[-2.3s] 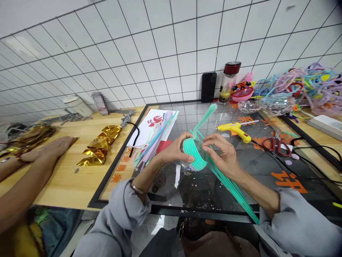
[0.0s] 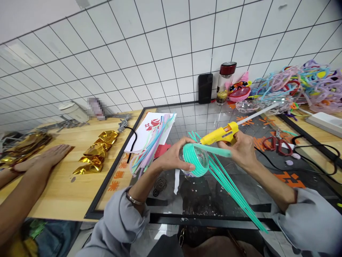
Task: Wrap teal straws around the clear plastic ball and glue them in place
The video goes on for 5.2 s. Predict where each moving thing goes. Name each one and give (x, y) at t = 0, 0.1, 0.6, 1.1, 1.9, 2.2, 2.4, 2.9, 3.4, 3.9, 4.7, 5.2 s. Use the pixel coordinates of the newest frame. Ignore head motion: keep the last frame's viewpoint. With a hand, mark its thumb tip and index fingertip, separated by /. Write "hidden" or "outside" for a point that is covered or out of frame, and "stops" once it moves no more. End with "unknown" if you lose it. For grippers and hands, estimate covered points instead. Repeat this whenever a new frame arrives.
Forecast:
teal wrapping straw: (212, 150) (212, 150) (210, 135) (208, 143) (206, 145) (211, 153) (213, 157) (203, 137) (211, 155) (208, 140) (210, 138) (204, 137)
right hand: (221, 141)/(225, 139) (221, 141)/(225, 139) (221, 141)/(226, 140) (221, 141)/(227, 141) (222, 141)/(227, 141) (222, 141)/(227, 141) (223, 141)/(229, 142) (222, 141)/(228, 142) (223, 140)/(230, 142) stops

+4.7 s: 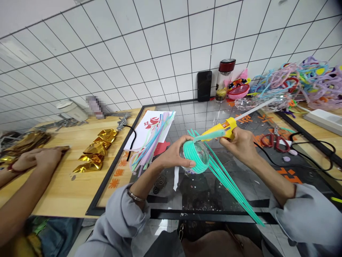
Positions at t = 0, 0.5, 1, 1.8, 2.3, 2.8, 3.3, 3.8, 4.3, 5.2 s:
teal wrapping straw: (209, 136) (203, 134) (207, 138) (206, 131) (201, 127) (210, 134) (204, 132) (215, 141) stops

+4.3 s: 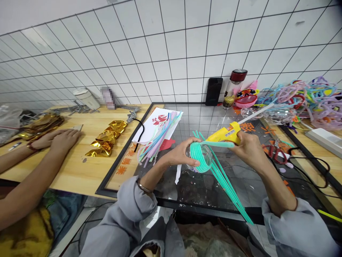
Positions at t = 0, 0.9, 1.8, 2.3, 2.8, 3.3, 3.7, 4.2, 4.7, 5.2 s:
yellow hot glue gun: (227, 133) (227, 134) (226, 134) (226, 134) (231, 131) (232, 132) (230, 134) (234, 134) stops
teal wrapping straw: (217, 144) (216, 145) (215, 144) (216, 148) (214, 142) (210, 141) (214, 142) (243, 149) (251, 156) (249, 160)
right hand: (225, 141)/(238, 144) (226, 142)/(237, 144) (226, 142)/(237, 145) (227, 142)/(237, 145) (228, 139)/(236, 142) (230, 137)/(235, 138) (229, 134)/(232, 130) (209, 145)/(204, 147) (212, 149)/(209, 149) (210, 152)/(207, 152)

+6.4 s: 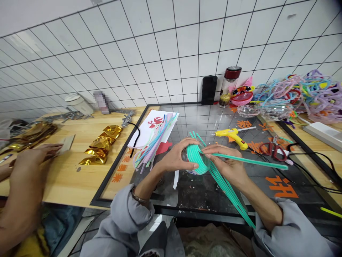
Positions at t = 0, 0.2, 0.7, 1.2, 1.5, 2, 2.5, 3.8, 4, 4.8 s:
teal wrapping straw: (245, 160) (245, 160) (244, 161) (243, 161) (243, 162) (242, 164) (241, 171) (235, 182) (228, 181) (185, 141)
left hand: (199, 168)/(200, 147) (198, 168)/(199, 144) (198, 167)/(199, 148) (201, 177)/(199, 148) (200, 183)/(200, 149) (201, 176)/(200, 149) (201, 176)/(199, 149) (200, 174)/(200, 150) (199, 173)/(198, 148) (192, 166)/(190, 144)
right hand: (207, 154)/(202, 155) (206, 155)/(203, 156) (206, 155)/(202, 155) (206, 156)/(202, 156) (206, 155)/(202, 156) (205, 156)/(200, 157) (205, 159)/(200, 159) (204, 158)/(199, 157) (204, 158)/(199, 151) (212, 149)/(203, 146)

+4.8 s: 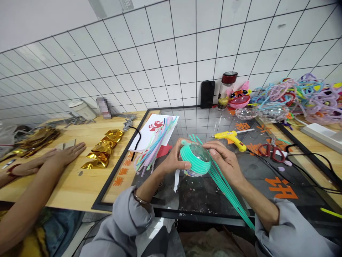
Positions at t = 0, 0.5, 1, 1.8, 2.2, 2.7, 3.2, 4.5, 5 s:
clear plastic ball wrapped in teal: (196, 159) (195, 158) (193, 157) (197, 164) (197, 164) (197, 163) (199, 165) (191, 153) (188, 149)
teal wrapping straw: (184, 143) (179, 129) (184, 133) (218, 190) (219, 190) (210, 194) (208, 204) (156, 134) (161, 127)
left hand: (191, 168)/(190, 146) (189, 161)/(189, 145) (190, 162)/(189, 145) (197, 181)/(197, 154) (197, 181)/(196, 153) (195, 181)/(194, 152) (196, 185)/(196, 155) (182, 160)/(184, 138) (184, 153)/(180, 138)
right hand: (211, 151)/(202, 149) (209, 153)/(201, 147) (206, 155)/(200, 150) (206, 154)/(202, 152) (206, 154)/(202, 156) (206, 162)/(197, 143) (210, 155)/(196, 148) (215, 151)/(198, 142) (197, 175)/(200, 144)

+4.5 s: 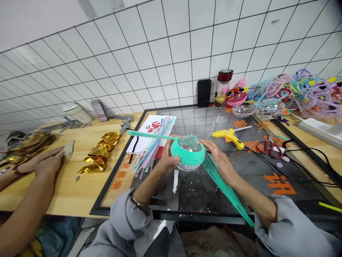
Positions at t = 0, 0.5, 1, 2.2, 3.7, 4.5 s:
clear plastic ball wrapped in teal: (188, 153) (186, 149) (190, 152) (187, 150) (194, 156) (196, 156)
teal wrapping straw: (152, 136) (157, 127) (190, 133) (162, 118) (178, 129) (195, 141)
left hand: (180, 160)/(181, 138) (181, 154)/(178, 138) (190, 160)/(184, 141) (179, 148)/(182, 138) (190, 161)/(187, 144) (194, 173)/(191, 145)
right hand: (212, 150)/(196, 142) (195, 175)/(197, 144) (196, 175)/(191, 149) (200, 172)/(194, 151) (201, 159)/(202, 138) (195, 163)/(203, 139)

